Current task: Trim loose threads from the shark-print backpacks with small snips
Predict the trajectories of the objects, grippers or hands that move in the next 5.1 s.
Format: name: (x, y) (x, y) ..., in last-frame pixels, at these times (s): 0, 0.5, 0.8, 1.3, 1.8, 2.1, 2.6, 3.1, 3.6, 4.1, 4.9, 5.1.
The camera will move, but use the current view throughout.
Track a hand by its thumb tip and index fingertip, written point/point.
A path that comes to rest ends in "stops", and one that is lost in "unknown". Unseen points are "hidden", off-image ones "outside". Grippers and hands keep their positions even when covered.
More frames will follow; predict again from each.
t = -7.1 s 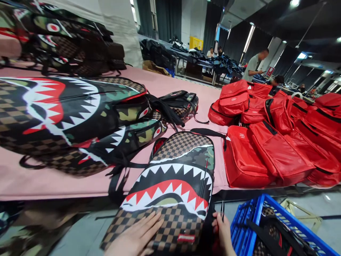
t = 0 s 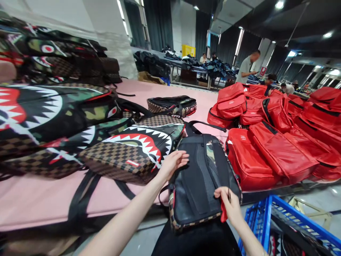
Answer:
red-handled thread snips: (225, 206) (218, 206) (214, 205) (206, 204) (203, 205) (198, 206) (201, 213) (199, 215) (202, 210) (203, 203) (204, 208) (202, 208)
checkered backpack with black padded back: (201, 179) (203, 166) (205, 165) (201, 173) (203, 179) (204, 180) (202, 178) (201, 177) (202, 176) (201, 176) (201, 179) (202, 179)
left hand: (184, 151)/(186, 152) (218, 119)/(219, 120) (215, 126)/(217, 125) (190, 196)/(190, 204) (181, 222)/(183, 211) (188, 228)/(185, 218) (184, 217)/(183, 218) (184, 216)/(185, 220) (180, 212)/(181, 218) (171, 211)/(176, 220) (180, 223)/(185, 211) (182, 223)/(186, 213)

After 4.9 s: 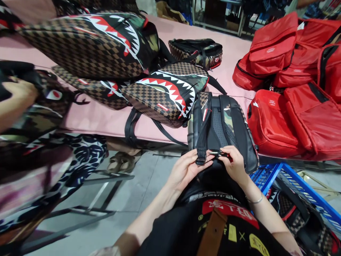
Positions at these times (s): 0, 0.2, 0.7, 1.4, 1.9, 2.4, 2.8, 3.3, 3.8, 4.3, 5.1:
red-handled thread snips: (221, 154) (219, 153) (218, 154) (216, 153) (222, 142) (223, 143) (218, 134) (219, 133) (220, 132) (218, 127) (215, 116)
checkered backpack with black padded back: (221, 130) (222, 130) (222, 130) (222, 130) (222, 136) (222, 140) (221, 140) (221, 140) (220, 139) (217, 140) (213, 143)
left hand: (200, 158)/(204, 151) (201, 158)/(205, 152) (206, 159)/(209, 154) (205, 159)/(207, 152) (217, 173)/(217, 159) (211, 133)/(208, 132) (211, 134)/(206, 133) (210, 135)/(207, 133) (208, 136)/(206, 132) (205, 135)/(203, 131) (197, 138)/(198, 127)
right hand: (221, 156)/(220, 152) (219, 155)/(217, 152) (217, 156)/(214, 153) (218, 154)/(216, 155) (215, 135)/(220, 137) (224, 134)/(219, 135) (217, 135)/(218, 136) (217, 133)/(217, 134) (216, 132)/(217, 132) (213, 127)/(215, 128) (212, 118)/(213, 118)

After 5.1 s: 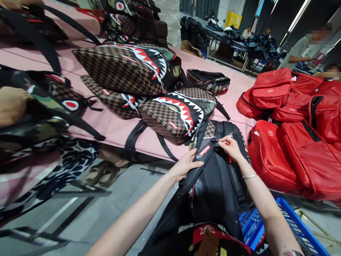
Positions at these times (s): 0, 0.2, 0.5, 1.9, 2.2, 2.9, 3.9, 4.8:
red-handled thread snips: (222, 142) (221, 142) (219, 140) (213, 141) (213, 141) (214, 141) (220, 152) (219, 156)
left hand: (205, 163)/(206, 151) (199, 161)/(203, 150) (199, 161)/(203, 152) (201, 161)/(204, 154) (201, 161)/(203, 155) (202, 160)/(204, 154) (207, 157)/(204, 150) (209, 152)/(207, 156)
right hand: (219, 144)/(219, 143) (220, 143)/(219, 140) (215, 142)/(215, 138) (210, 144)/(209, 142) (209, 145)/(209, 143) (211, 144)/(210, 141) (218, 151)/(217, 150) (217, 159)/(216, 154)

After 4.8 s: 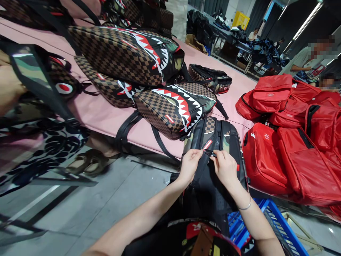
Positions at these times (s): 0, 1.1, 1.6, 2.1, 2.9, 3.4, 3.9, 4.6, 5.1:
red-handled thread snips: (214, 155) (252, 184) (235, 192) (225, 189) (228, 191) (226, 189) (222, 187) (224, 174) (218, 169)
checkered backpack with black padded back: (212, 165) (216, 161) (219, 161) (222, 160) stops
left hand: (204, 150)/(202, 154) (160, 164)/(157, 164) (221, 194)/(218, 179) (216, 195)/(217, 182) (214, 186)/(211, 187) (211, 182)/(208, 183) (212, 183)/(206, 187) (218, 188)/(213, 180) (215, 194)/(213, 188)
right hand: (212, 157)/(212, 153) (249, 183)/(246, 183) (225, 198)/(226, 191) (219, 187)/(218, 192) (227, 195)/(225, 189) (224, 192)/(221, 188) (219, 192)/(215, 185) (218, 174)/(219, 179) (214, 169)/(217, 174)

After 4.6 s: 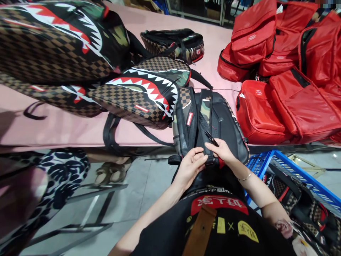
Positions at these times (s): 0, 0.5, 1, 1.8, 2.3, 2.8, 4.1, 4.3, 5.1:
red-handled thread snips: (214, 142) (205, 140) (218, 158) (215, 157) (227, 146) hidden (206, 128) (207, 127) (219, 138)
checkered backpack with black padded back: (209, 129) (209, 130) (208, 128) (208, 129) (208, 134) stops
left hand: (207, 157)/(203, 151) (208, 162)/(206, 158) (202, 160)/(206, 155) (204, 161)/(208, 157) (210, 137)/(210, 137) (209, 132)/(207, 138) (196, 126)/(197, 128) (195, 125)/(197, 128) (207, 137)/(208, 139)
right hand: (206, 144)/(211, 148) (201, 141)/(206, 144) (219, 163)/(217, 156) (216, 161)/(214, 157) (229, 138)/(224, 140) unknown

